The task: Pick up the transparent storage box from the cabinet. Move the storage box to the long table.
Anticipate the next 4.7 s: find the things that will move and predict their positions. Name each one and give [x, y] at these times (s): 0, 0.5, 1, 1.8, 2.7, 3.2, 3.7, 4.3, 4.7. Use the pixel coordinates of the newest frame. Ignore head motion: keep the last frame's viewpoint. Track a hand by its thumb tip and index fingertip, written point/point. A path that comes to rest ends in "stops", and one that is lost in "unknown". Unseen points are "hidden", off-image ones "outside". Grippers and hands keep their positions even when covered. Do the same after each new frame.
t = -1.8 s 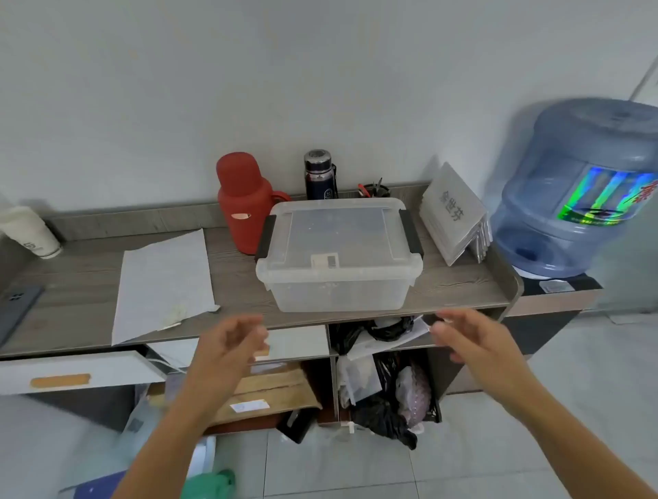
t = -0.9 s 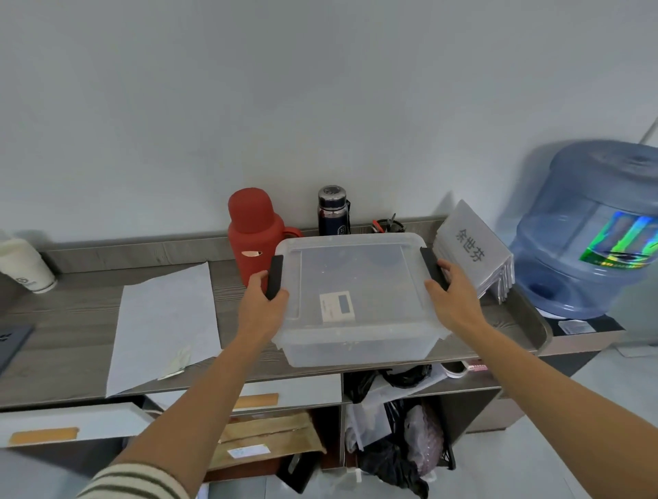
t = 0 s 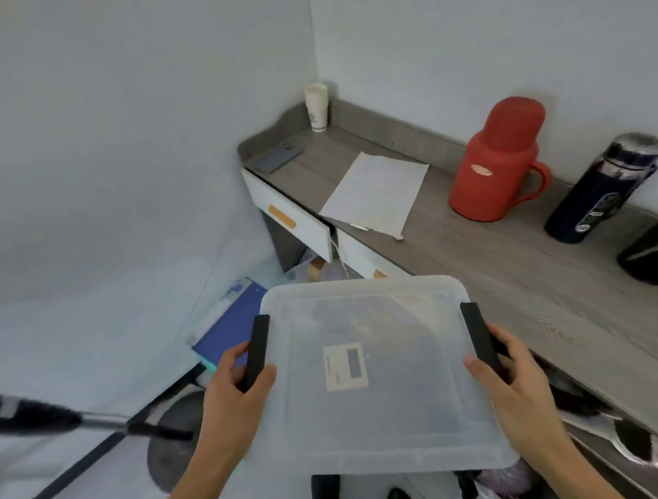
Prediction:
transparent storage box with black latches: [374, 376] outside outside hidden hidden hidden hidden hidden hidden
transparent storage box lid: [373, 368] outside outside hidden hidden hidden hidden hidden hidden
small white digital hygrometer: [345, 366] outside outside hidden hidden hidden hidden hidden hidden
left hand: [273, 366]/[259, 343] outside unknown
right hand: [466, 355]/[477, 322] [210, 495]/[208, 441] outside unknown

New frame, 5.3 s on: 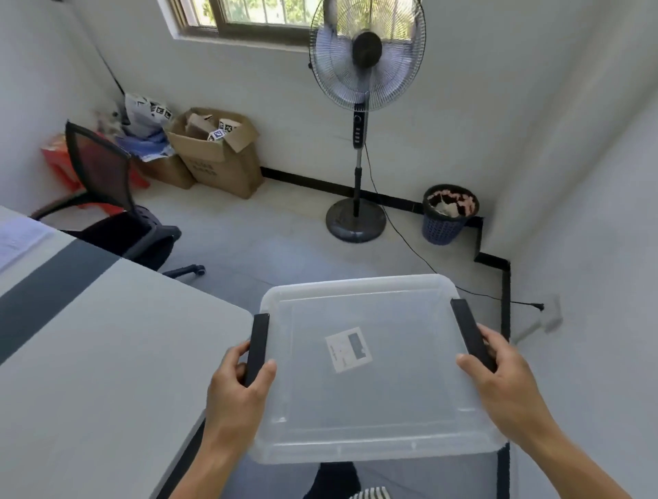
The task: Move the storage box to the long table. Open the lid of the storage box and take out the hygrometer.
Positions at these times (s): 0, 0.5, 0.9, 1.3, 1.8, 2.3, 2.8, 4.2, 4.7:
transparent storage box with black latches: [371, 368] [311, 212] [255, 170] [185, 175] [100, 208] [77, 263] [81, 286] [78, 272] [87, 288]
transparent storage box lid: [370, 362] [307, 201] [251, 161] [181, 170] [96, 209] [80, 279] [84, 301] outside outside
small white digital hygrometer: [349, 350] [295, 209] [243, 178] [174, 194] [96, 238] [93, 305] [95, 329] stops
left hand: [275, 362]/[264, 343] [242, 204]/[232, 195] [202, 169]/[193, 166] [143, 196]/[129, 199] [76, 242]/[79, 253] [95, 297]/[114, 300] [111, 312]/[125, 314] [73, 334]/[77, 350] [108, 324]/[106, 352]
right hand: [458, 357]/[460, 323] [361, 187]/[361, 167] [289, 143]/[285, 134] [202, 141]/[191, 137] [96, 169]/[83, 170] [39, 244]/[26, 254] [36, 270]/[28, 280] outside outside

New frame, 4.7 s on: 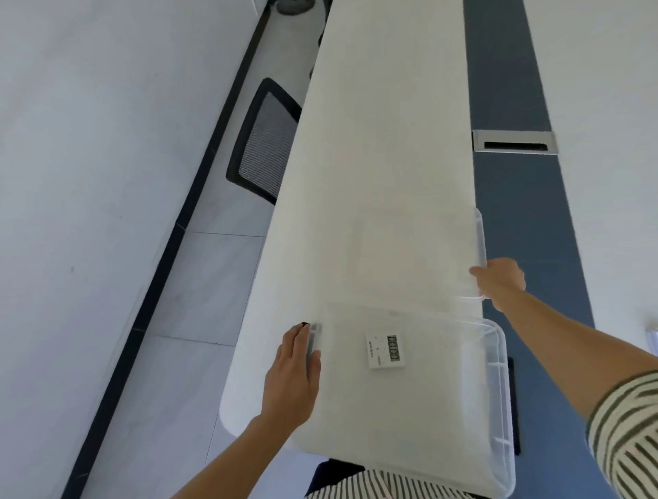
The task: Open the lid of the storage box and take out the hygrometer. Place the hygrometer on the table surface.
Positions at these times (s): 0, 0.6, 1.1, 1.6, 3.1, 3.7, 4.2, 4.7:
small white digital hygrometer: [386, 350] [386, 350] [386, 357] [391, 402] [373, 380] [384, 377] [485, 428] [599, 312]
left hand: [316, 348]/[307, 322] [316, 349]/[310, 324] [314, 351]/[310, 329] [353, 346]/[354, 344] [329, 401]/[341, 368] [358, 458]/[342, 347] [453, 468]/[463, 391] [475, 316]/[453, 300]
right hand: [476, 272]/[478, 279] [393, 331]/[391, 310] [385, 374]/[384, 331] [383, 434]/[389, 327] [362, 416]/[386, 346] [423, 422]/[421, 364] outside/[525, 399] [600, 328]/[636, 310]

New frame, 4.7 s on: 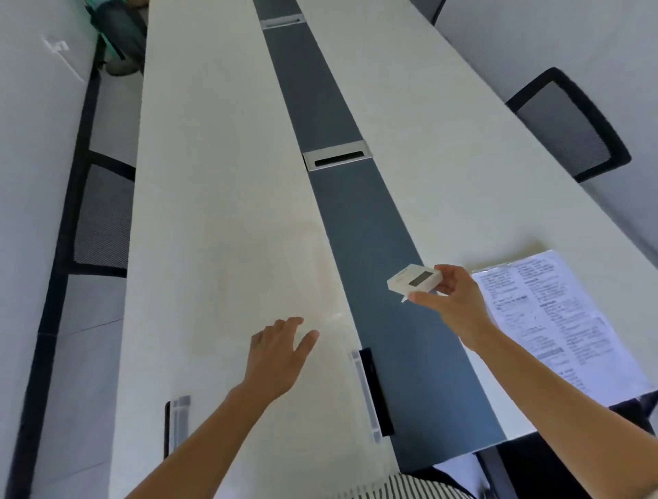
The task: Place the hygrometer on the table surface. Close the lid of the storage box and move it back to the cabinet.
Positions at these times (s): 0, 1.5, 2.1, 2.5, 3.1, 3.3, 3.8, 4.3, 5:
transparent storage box with black latches: [276, 417] [276, 417] [290, 424] [289, 428] [282, 439] [286, 438] [286, 432] [284, 429] [280, 434]
transparent storage box lid: [265, 283] [277, 283] [275, 287] [244, 309] [268, 442] [272, 442] [272, 441] [272, 436] [266, 448]
small white digital hygrometer: [414, 281] [400, 251] stops
left hand: [315, 328]/[305, 317] [247, 353]/[235, 346] [186, 424]/[165, 418] [152, 425]/[177, 424] [169, 443]/[159, 420] [177, 444]/[161, 422] [181, 444]/[170, 467] [178, 439]/[180, 440] [178, 457]/[165, 445]
right hand: [410, 297]/[432, 271] [318, 279]/[338, 267] [333, 261]/[337, 261] [330, 274]/[327, 276] [356, 397]/[363, 381] [356, 403]/[370, 387] [356, 407]/[370, 379] [346, 395]/[376, 388] [342, 398]/[368, 386]

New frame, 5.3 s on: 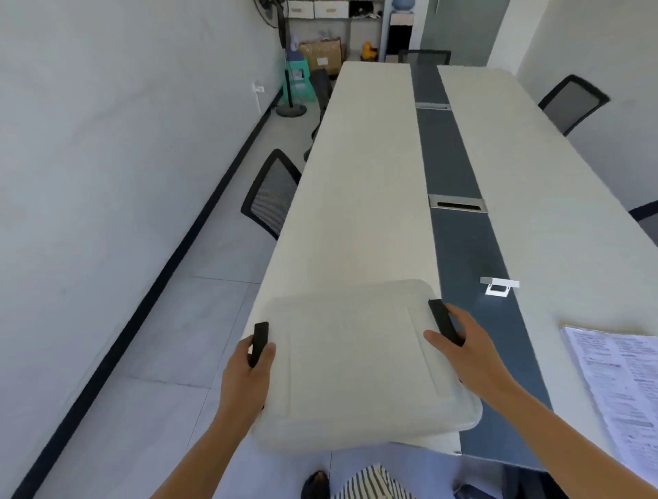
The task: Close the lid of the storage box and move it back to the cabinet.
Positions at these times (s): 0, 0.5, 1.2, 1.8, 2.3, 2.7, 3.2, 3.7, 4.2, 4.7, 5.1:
transparent storage box with black latches: [360, 366] outside outside [11, 283] [84, 172] [148, 127] [189, 84] [232, 55] [265, 33] [294, 19] [321, 13]
transparent storage box lid: [359, 357] outside outside [21, 281] [91, 175] [152, 129] [192, 86] [234, 57] [267, 35] [295, 20] [322, 14]
left hand: [270, 342]/[264, 334] outside outside outside [40, 158]/[41, 155] [117, 115]/[118, 113] [164, 76]/[164, 76] [214, 46]/[215, 45] [249, 28]/[247, 28] [282, 12]/[282, 11] [309, 7]/[308, 6]
right hand: [426, 331]/[437, 303] [293, 422]/[287, 377] [50, 441]/[76, 390] [87, 249]/[111, 231] [135, 167]/[158, 158] [184, 125]/[203, 121] [217, 82]/[230, 79] [254, 55]/[264, 57] [284, 32]/[292, 34] [311, 19]/[318, 22] [337, 12]/[343, 15]

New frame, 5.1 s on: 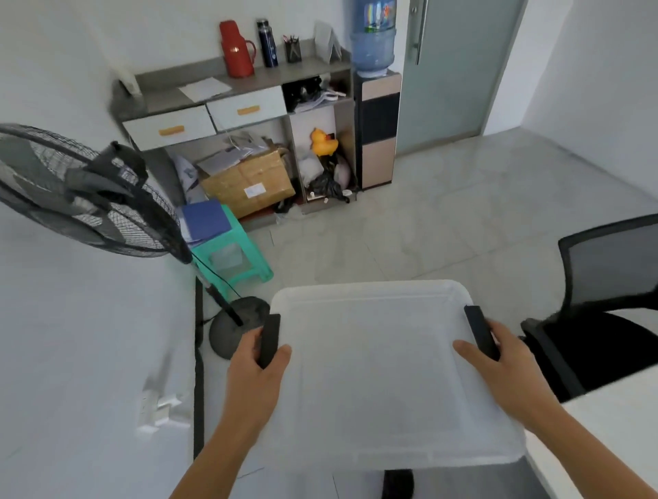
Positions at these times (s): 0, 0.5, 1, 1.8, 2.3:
transparent storage box with black latches: [382, 376] [331, 209] [322, 128] [292, 62] [284, 45]
transparent storage box lid: [381, 367] [331, 205] [321, 125] [292, 59] [283, 41]
left hand: [288, 342]/[275, 325] [276, 196]/[267, 191] [280, 116]/[273, 116] [261, 58]/[256, 54] [256, 40]/[252, 38]
right hand: [455, 339]/[468, 316] [374, 185]/[386, 178] [354, 113]/[361, 115] [314, 48]/[320, 45] [303, 31]/[308, 27]

